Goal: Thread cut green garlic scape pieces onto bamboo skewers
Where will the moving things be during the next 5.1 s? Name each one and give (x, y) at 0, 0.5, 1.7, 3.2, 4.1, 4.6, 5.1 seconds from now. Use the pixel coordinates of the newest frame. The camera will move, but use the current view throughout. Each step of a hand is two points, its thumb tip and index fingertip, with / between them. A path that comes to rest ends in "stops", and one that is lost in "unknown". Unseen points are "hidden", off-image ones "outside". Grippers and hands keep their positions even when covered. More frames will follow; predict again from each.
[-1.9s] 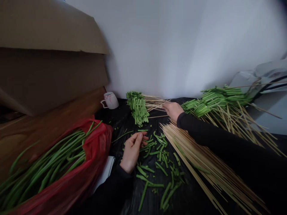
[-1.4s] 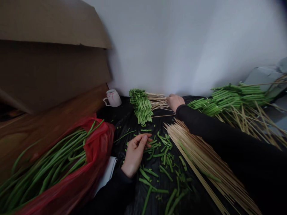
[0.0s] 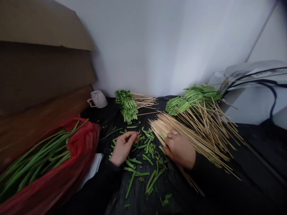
bamboo skewer: hidden hidden (175, 131) (160, 131) (158, 137) (154, 140) (154, 141)
left hand: (138, 134)/(140, 134) (139, 134)/(140, 134) (140, 135)/(141, 135) (142, 152)/(135, 149) (138, 138)/(138, 138) (136, 136)/(136, 134) (136, 135)/(137, 134)
right hand: (163, 147)/(167, 146) (164, 146)/(166, 145) (170, 128)/(171, 133) (164, 135)/(163, 136) (165, 141)/(158, 136) (163, 145)/(155, 138) (164, 145)/(156, 139)

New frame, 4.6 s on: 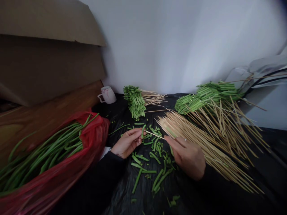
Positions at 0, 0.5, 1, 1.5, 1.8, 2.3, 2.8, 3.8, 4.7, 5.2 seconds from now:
bamboo skewer: (162, 138) (162, 139) (162, 140) (162, 141) (163, 142) (163, 143) (162, 145) (165, 138) (163, 140) (162, 141)
cut garlic scape piece: (143, 131) (143, 132) (144, 131) (145, 132) (145, 133) (146, 133) (150, 138) (155, 132) (153, 137) (152, 137)
left hand: (144, 132)/(144, 130) (144, 132)/(144, 130) (145, 133)/(145, 131) (146, 133)/(145, 131) (146, 134)/(145, 133) (147, 135)/(146, 135) (151, 140)/(150, 140) (149, 139)/(150, 139) (144, 132)/(145, 130) (144, 132)/(144, 130)
right hand: (172, 144)/(164, 137) (173, 144)/(164, 138) (173, 146)/(164, 139) (171, 146)/(163, 140) (171, 147)/(163, 142) (170, 148)/(162, 144) (168, 148)/(160, 146) (173, 142)/(166, 138) (171, 146)/(164, 141) (170, 146)/(163, 141)

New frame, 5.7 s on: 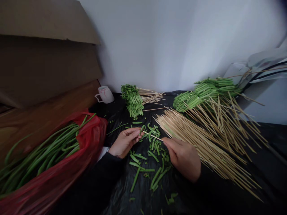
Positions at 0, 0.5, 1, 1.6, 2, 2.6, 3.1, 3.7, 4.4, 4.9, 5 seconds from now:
cut garlic scape piece: (150, 136) (151, 137) (150, 138) (150, 138) (154, 142) (154, 143) (161, 136) (161, 137) stops
cut garlic scape piece: (141, 130) (143, 131) (143, 133) (144, 133) (148, 138) (148, 138) (156, 137) (155, 139) stops
cut garlic scape piece: hidden hidden hidden hidden hidden hidden hidden (135, 137) (137, 128) (137, 134) hidden
left hand: (142, 132)/(142, 130) (144, 133)/(143, 131) (144, 134)/(143, 133) (146, 136)/(145, 137) (148, 138)/(146, 140) (148, 139)/(146, 140) (140, 131)/(140, 132) (140, 137)/(140, 137) (139, 129)/(142, 127) (141, 131)/(141, 131) (145, 134)/(144, 130)
right hand: (168, 144)/(161, 140) (168, 145)/(161, 142) (168, 146)/(160, 143) (167, 147)/(160, 145) (166, 147)/(159, 145) (166, 148)/(158, 148) (168, 140)/(162, 138) (168, 142)/(162, 139) stops

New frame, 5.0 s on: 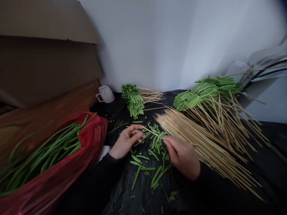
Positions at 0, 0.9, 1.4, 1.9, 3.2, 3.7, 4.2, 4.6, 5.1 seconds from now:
bamboo skewer: (161, 138) (155, 153) (159, 144) (158, 144) (160, 138) stops
cut garlic scape piece: (160, 138) (158, 154) (161, 145) (160, 144) (161, 139) (160, 139) (159, 139) stops
cut garlic scape piece: (155, 139) (154, 154) (159, 144) (157, 143) (158, 139) (158, 140) stops
left hand: (145, 133)/(144, 129) (155, 157)/(159, 139) (151, 146)/(153, 134) (154, 146)/(158, 144) (140, 131)/(140, 129) (139, 130)/(139, 127) stops
right hand: (167, 142)/(161, 139) (160, 155)/(156, 160) (165, 146)/(163, 151) (165, 145)/(161, 148) (166, 143)/(160, 138) (166, 144)/(160, 137) (168, 144)/(160, 137) (169, 145)/(160, 138) (166, 144)/(159, 139)

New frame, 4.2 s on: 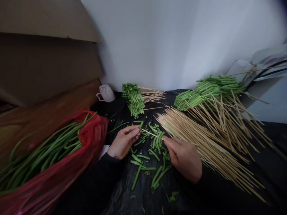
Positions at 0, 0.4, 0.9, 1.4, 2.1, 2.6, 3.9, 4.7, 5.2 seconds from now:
cut garlic scape piece: (160, 139) (160, 140) (158, 139) (157, 140) (155, 141) (158, 135) (157, 139) stops
cut garlic scape piece: (141, 126) (141, 127) (141, 126) (140, 127) (150, 138) (154, 132) (152, 137) stops
cut garlic scape piece: hidden hidden hidden hidden hidden (131, 135) (137, 127) stops
left hand: (140, 130)/(140, 127) (141, 132)/(140, 128) (140, 130)/(139, 127) (140, 132)/(138, 129) (152, 141)/(150, 139) (134, 134)/(132, 136) (139, 131)/(137, 127) (138, 129)/(138, 127) (140, 132)/(138, 129)
right hand: (168, 144)/(161, 137) (169, 145)/(160, 138) (167, 144)/(160, 139) (169, 146)/(161, 140) (165, 148)/(156, 143) (169, 141)/(162, 136) (167, 145)/(160, 140) stops

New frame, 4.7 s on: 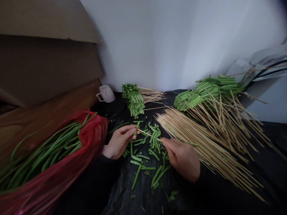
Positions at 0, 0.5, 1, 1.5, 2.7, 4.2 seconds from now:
cut garlic scape piece: (137, 128) (139, 128) (138, 130) (146, 137) (150, 135) (150, 137)
left hand: (138, 129)/(138, 127) (139, 132)/(138, 129) (139, 132)/(138, 130) (147, 138)/(146, 138) (137, 139)/(138, 140) (139, 132)/(137, 128)

